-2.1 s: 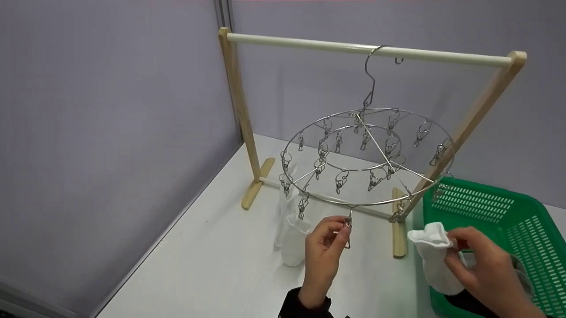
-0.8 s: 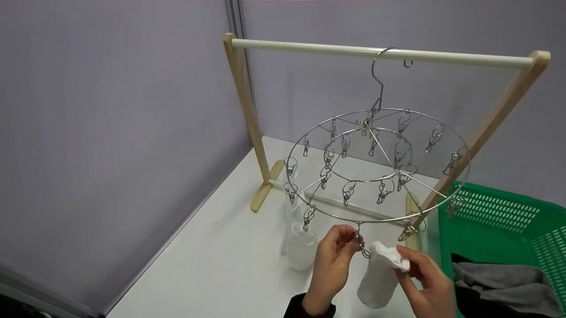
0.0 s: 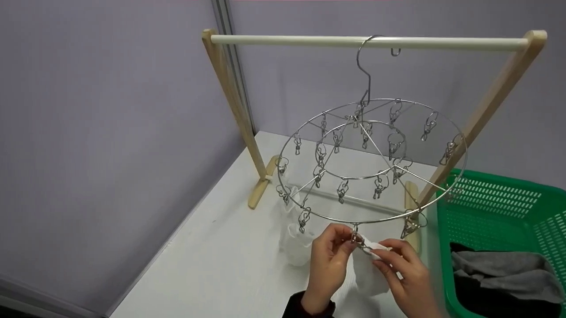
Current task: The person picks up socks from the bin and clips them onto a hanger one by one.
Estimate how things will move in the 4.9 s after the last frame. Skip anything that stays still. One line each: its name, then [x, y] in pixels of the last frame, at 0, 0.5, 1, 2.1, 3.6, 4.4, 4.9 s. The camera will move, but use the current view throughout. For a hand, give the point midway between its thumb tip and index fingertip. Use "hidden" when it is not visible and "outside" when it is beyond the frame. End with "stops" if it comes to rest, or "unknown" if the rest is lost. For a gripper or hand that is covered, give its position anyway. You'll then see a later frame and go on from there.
white sock: [369, 269] [372, 273] [363, 274] [289, 245] stops
left hand: [355, 239] [356, 242] [353, 232] [334, 230] [353, 235] [350, 234] unknown
right hand: [371, 258] [373, 256] [403, 246] [372, 247] [349, 268] [351, 266] unknown

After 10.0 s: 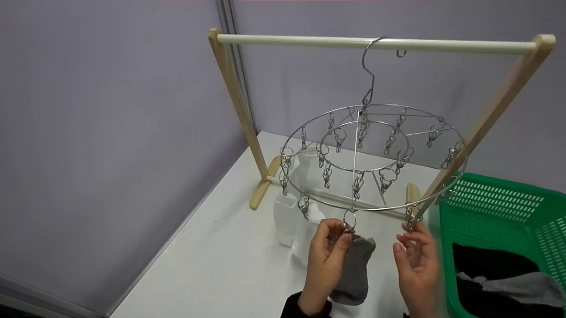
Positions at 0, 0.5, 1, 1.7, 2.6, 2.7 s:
gray sock: [354, 270] [351, 269] [304, 232] stops
left hand: [347, 232] [341, 229] [335, 229] [362, 233] [350, 237] unknown
right hand: [401, 240] [387, 239] [379, 243] [355, 253] [411, 261] unknown

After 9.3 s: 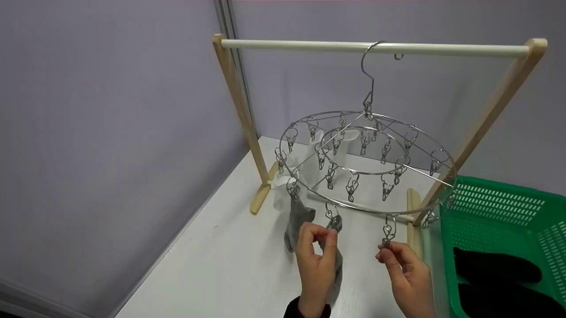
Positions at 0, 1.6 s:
left hand: [329, 237] [356, 235]

